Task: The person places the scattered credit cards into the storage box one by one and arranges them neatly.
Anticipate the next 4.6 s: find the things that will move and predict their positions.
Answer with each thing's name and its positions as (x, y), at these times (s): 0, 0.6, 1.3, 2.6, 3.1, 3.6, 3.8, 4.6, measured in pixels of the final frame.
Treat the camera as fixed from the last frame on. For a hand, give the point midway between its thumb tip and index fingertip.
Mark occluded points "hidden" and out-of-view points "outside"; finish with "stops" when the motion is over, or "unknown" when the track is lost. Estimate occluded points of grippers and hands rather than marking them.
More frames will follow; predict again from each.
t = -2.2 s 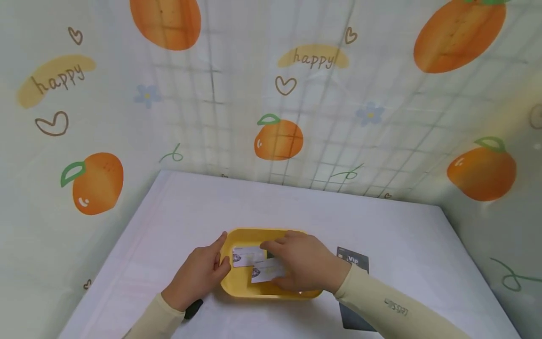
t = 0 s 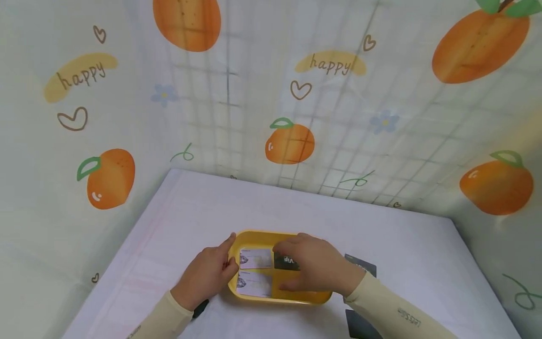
right hand: (293, 266) (345, 275) (380, 309) (385, 327) stops

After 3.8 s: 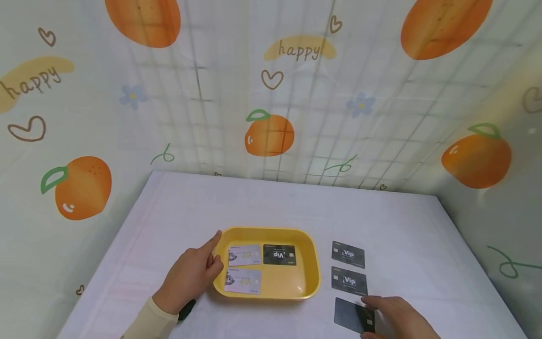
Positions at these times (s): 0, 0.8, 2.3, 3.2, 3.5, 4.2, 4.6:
plain black card: (354, 315) (354, 315) (291, 267) (281, 274) (280, 275) stops
right hand: (371, 316) (371, 313) (311, 257) (297, 266) (297, 268) (295, 269) (307, 258)

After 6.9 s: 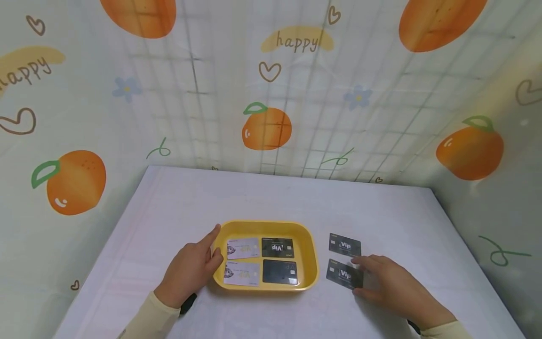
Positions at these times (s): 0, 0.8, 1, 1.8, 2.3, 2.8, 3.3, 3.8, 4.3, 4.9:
black VIP card: (345, 274) (349, 269) (348, 251) (273, 242) (243, 251) (241, 253) (241, 257) stops
right hand: (365, 275) (371, 265) (369, 251) (293, 237) (264, 245) (260, 243) (261, 248) (267, 243) (331, 234) (365, 249)

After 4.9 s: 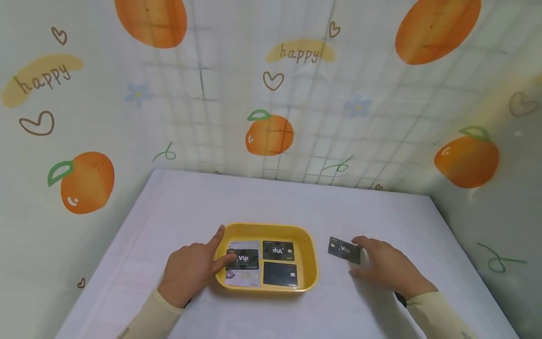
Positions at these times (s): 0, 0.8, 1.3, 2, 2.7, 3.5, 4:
black VIP card: (344, 250) (347, 254) (346, 255) (337, 234) (278, 249) (272, 255) (271, 258)
right hand: (364, 253) (363, 251) (363, 251) (359, 235) (305, 244) (297, 252) (297, 253)

